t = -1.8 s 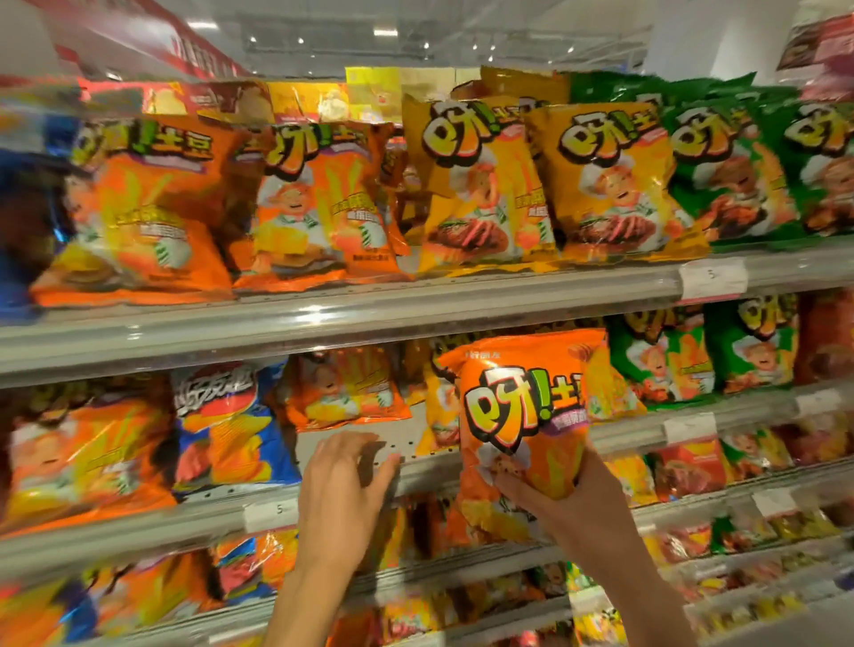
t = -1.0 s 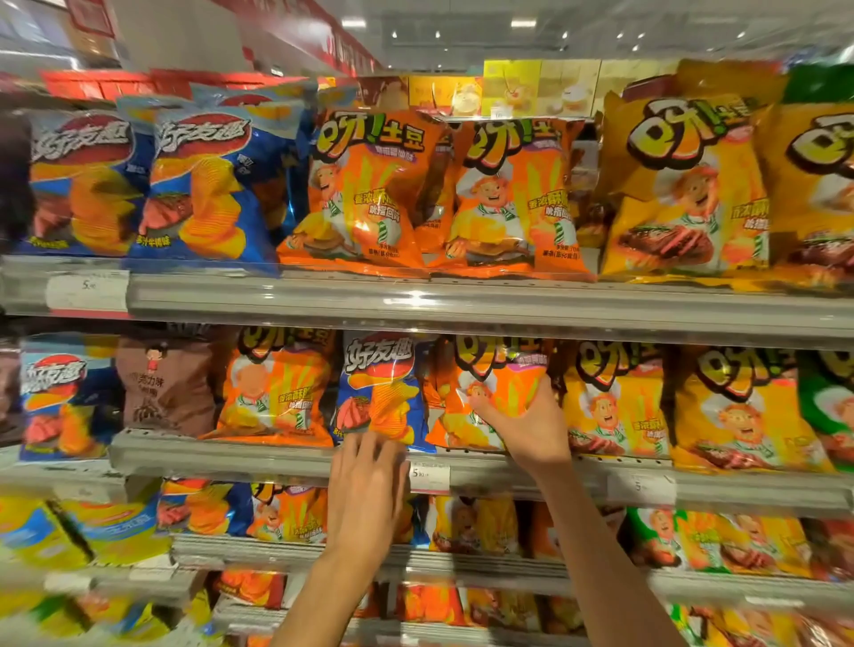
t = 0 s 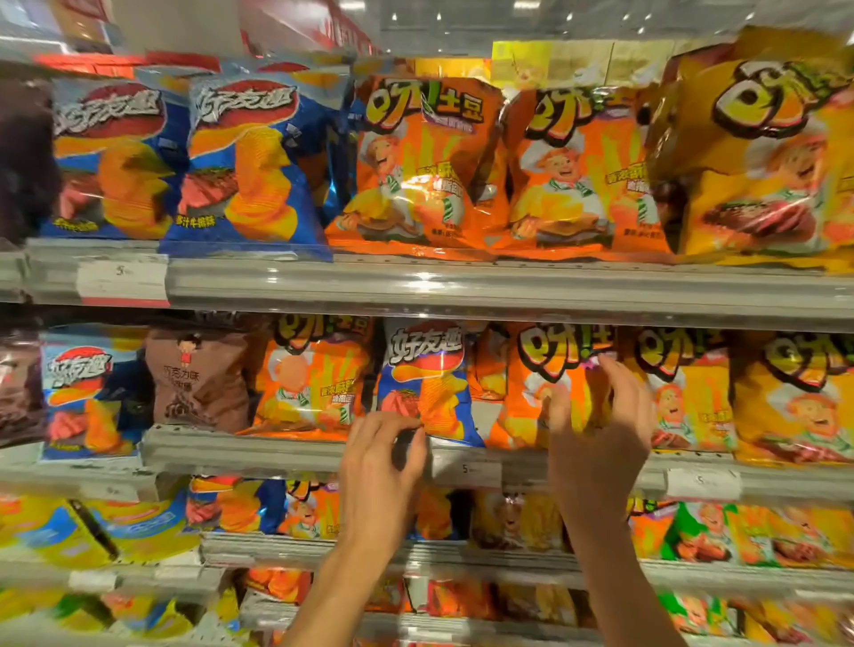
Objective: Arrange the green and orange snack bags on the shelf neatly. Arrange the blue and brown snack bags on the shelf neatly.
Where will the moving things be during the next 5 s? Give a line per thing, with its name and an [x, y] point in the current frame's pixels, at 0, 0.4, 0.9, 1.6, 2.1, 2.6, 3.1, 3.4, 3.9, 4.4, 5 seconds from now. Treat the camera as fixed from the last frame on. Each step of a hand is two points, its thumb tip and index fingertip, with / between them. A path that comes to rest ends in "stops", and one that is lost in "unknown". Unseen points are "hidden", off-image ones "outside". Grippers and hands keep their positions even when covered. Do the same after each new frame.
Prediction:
orange potato snack bag: [314, 378] [314, 378] [316, 378] [297, 377] [417, 375] [434, 378] [445, 378] [452, 378] stops
blue chip bag: [427, 382] [427, 382] [427, 380] [428, 383] [586, 429] [556, 434] [373, 406] [319, 375] [311, 374] [289, 370] [229, 364]
left hand: [418, 433]/[419, 427] [307, 384]/[257, 357] [323, 383]/[306, 361] [291, 381]/[282, 370] [420, 382]/[407, 363] [439, 391]/[431, 371] [288, 448]/[276, 430] [252, 448]/[250, 450] [258, 455]/[243, 455] [255, 446]/[248, 441] [28, 407]/[18, 391]
right hand: [565, 388]/[597, 365] [391, 381]/[454, 357] [395, 381]/[457, 363] [403, 387]/[463, 359] [542, 460]/[602, 431] [517, 468]/[573, 431] [341, 436]/[394, 399] [295, 379]/[355, 350] [283, 381]/[361, 360] [296, 393]/[352, 364] [135, 392]/[226, 354]

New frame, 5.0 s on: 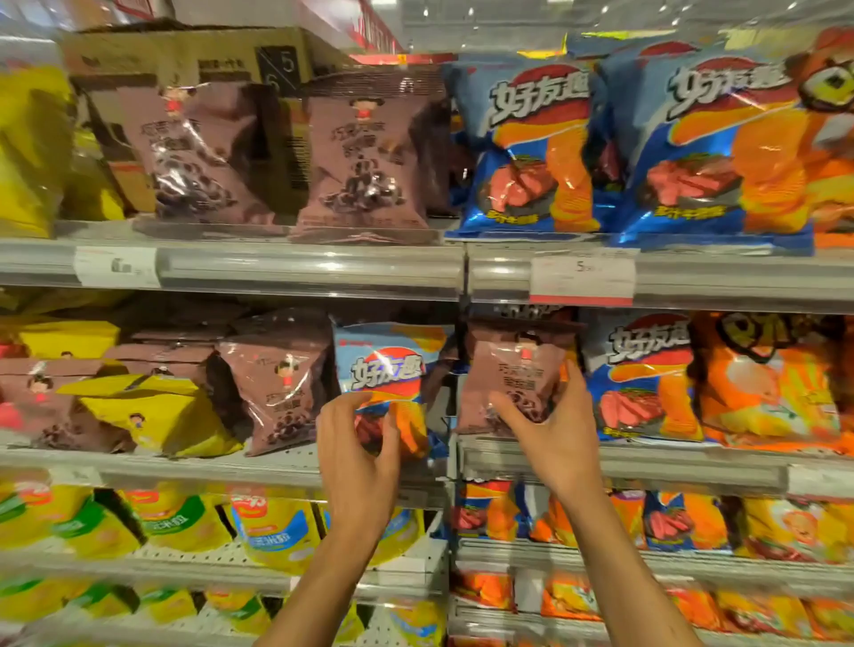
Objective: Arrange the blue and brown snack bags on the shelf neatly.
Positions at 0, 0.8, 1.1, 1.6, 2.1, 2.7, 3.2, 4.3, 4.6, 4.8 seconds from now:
blue chip bag: [387, 390] [389, 390] [376, 382] [486, 379] [520, 374] [513, 382] stops
brown chocolate ring snack bag: [514, 380] [517, 383] [518, 377] [653, 396] [699, 419] [603, 420] [407, 399] [397, 410] [404, 409] [404, 409]
left hand: [387, 413]/[372, 397] [389, 423]/[375, 407] [376, 411]/[366, 389] [492, 395]/[482, 383] [525, 401]/[499, 384] [475, 444]/[454, 394] [307, 470]/[307, 461] [296, 468]/[298, 454] [178, 471]/[176, 466] [73, 456]/[58, 442]
right hand: [489, 397]/[549, 357] [480, 395]/[531, 373] [486, 388]/[543, 368] [613, 406]/[659, 384] [668, 429]/[715, 407] [550, 438]/[608, 393] [348, 416]/[401, 393] [336, 440]/[367, 409] [219, 444]/[245, 411] [149, 449]/[205, 413]

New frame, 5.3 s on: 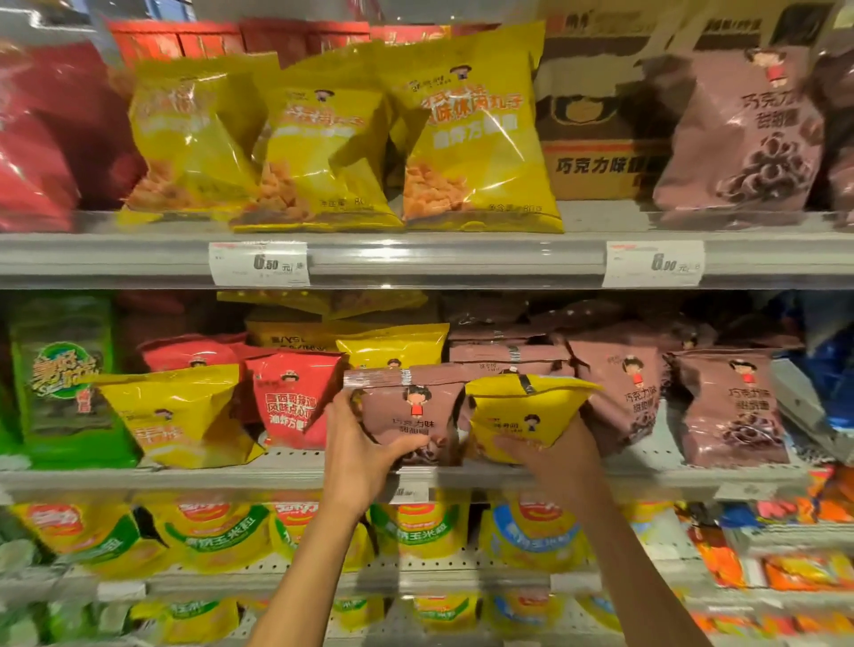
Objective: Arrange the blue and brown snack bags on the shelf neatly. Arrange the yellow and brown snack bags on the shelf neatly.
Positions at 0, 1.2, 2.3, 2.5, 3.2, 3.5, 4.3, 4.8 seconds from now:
brown chocolate ring snack bag: [407, 416] [539, 413] [580, 415] stops
yellow snack bag: [524, 416] [726, 440] [415, 415] [395, 401] [402, 415] [394, 416] stops
left hand: [430, 441]/[360, 387] [559, 436]/[508, 385] [283, 490]/[292, 467] [272, 493]/[286, 466] [278, 489]/[280, 473] [281, 497]/[283, 474] [175, 459]/[159, 400] [184, 449]/[181, 418]
right hand: [493, 439]/[516, 398] [685, 456]/[700, 421] [387, 429]/[399, 405] [373, 414]/[400, 371] [383, 438]/[414, 411] [407, 450]/[450, 427] [262, 421]/[317, 383] [250, 406]/[308, 382]

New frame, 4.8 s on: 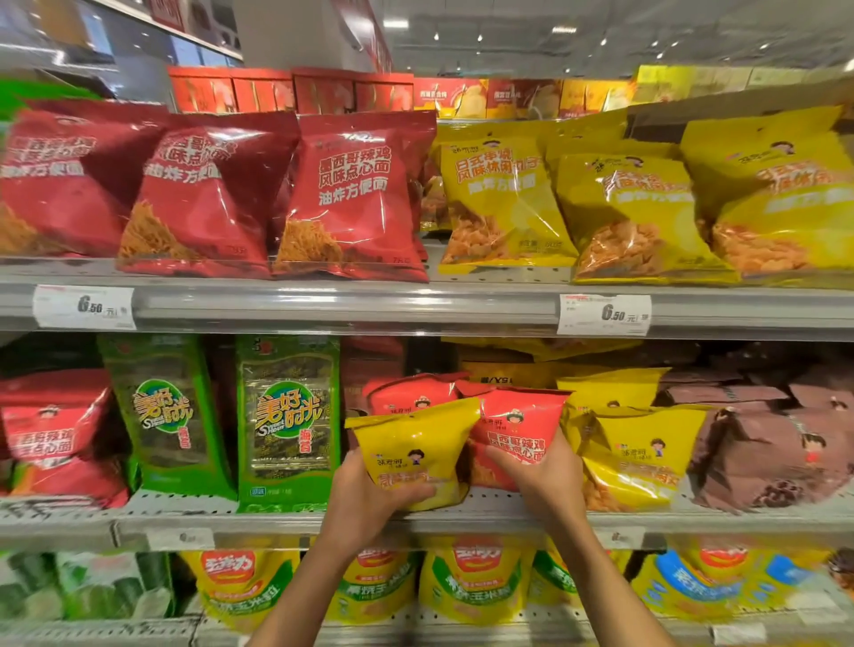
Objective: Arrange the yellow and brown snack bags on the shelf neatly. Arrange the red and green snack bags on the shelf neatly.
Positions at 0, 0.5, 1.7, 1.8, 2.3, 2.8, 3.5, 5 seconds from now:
yellow snack bag: [416, 454] [427, 440] [514, 431] [511, 423] [497, 419] [522, 417] [532, 431] [532, 431]
red noodle snack bag: [514, 435] [587, 467] [562, 518] [548, 514] [551, 523] [576, 517] [436, 448] [419, 456]
left hand: [439, 493]/[413, 459] [458, 483]/[449, 460] [485, 479]/[481, 473] [472, 474]/[475, 479] [486, 453]/[467, 474] [509, 453]/[495, 471] [377, 518]/[378, 497] [155, 521]/[170, 506]
right hand: [481, 448]/[519, 423] [550, 479]/[577, 448] [535, 546]/[542, 506] [521, 545]/[531, 502] [521, 548]/[536, 504] [550, 533]/[559, 498] [399, 470]/[429, 439] [292, 455]/[321, 434]

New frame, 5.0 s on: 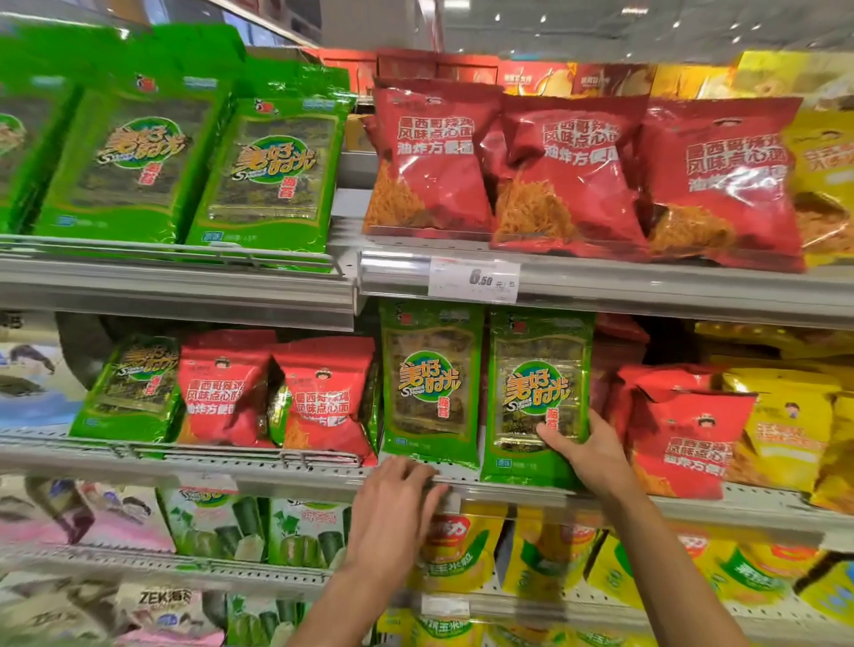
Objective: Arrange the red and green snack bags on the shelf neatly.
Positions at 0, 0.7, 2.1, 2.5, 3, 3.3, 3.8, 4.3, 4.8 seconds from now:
green seaweed pack: [536, 398] [536, 438] [386, 487] [318, 412] [323, 385] stops
red noodle snack bag: [324, 398] [324, 398] [274, 435] [181, 460] [144, 493] [173, 488] [353, 453] [553, 410] [549, 415]
left hand: [447, 482]/[440, 469] [346, 458]/[313, 439] [277, 473]/[268, 439] [176, 501]/[172, 465] [131, 533]/[134, 496] [156, 530]/[164, 493] [347, 509]/[339, 462] [589, 454]/[545, 411] [593, 458]/[545, 427]
right hand: [535, 431]/[551, 414] [531, 486]/[541, 467] [387, 514]/[407, 498] [310, 410]/[370, 394] [315, 387]/[368, 379] [319, 406]/[353, 419] [431, 471]/[443, 455] [614, 491]/[608, 525] [621, 490]/[607, 517]

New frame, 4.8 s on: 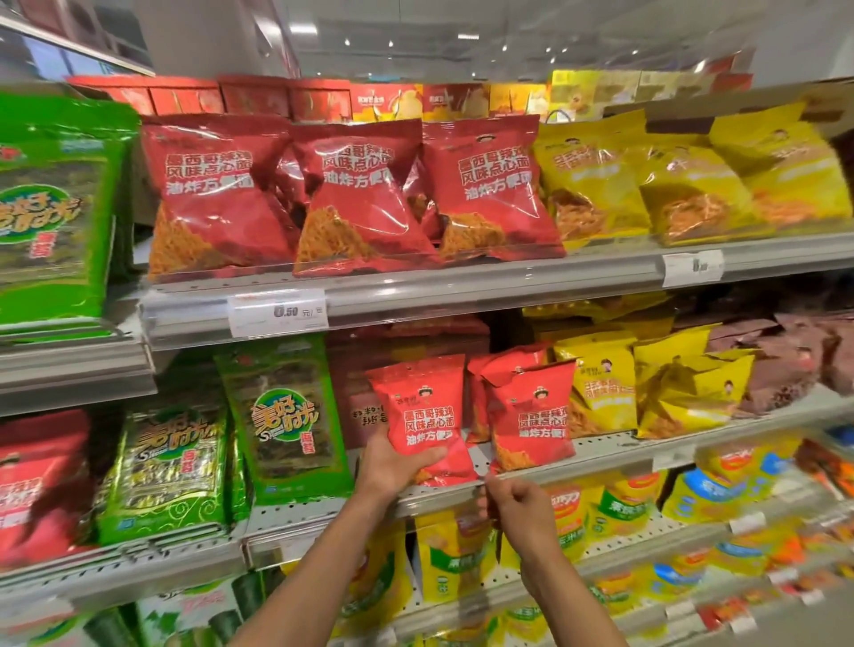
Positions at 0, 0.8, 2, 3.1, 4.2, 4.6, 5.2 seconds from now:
green seaweed pack: [284, 420] [290, 422] [189, 531] [33, 482] [32, 494] stops
red noodle snack bag: [37, 487] [37, 487] [49, 486] outside [253, 449] [339, 438] [320, 441]
left hand: [456, 453]/[418, 434] [194, 538]/[181, 527] [52, 535]/[43, 523] outside [274, 487]/[246, 462] [371, 465]/[327, 443] [333, 466]/[271, 453]
right hand: [488, 475]/[478, 505] [295, 440]/[319, 423] [208, 543]/[222, 547] [22, 471]/[105, 447] [386, 497]/[378, 543] [402, 485]/[387, 526] [412, 490]/[404, 526]

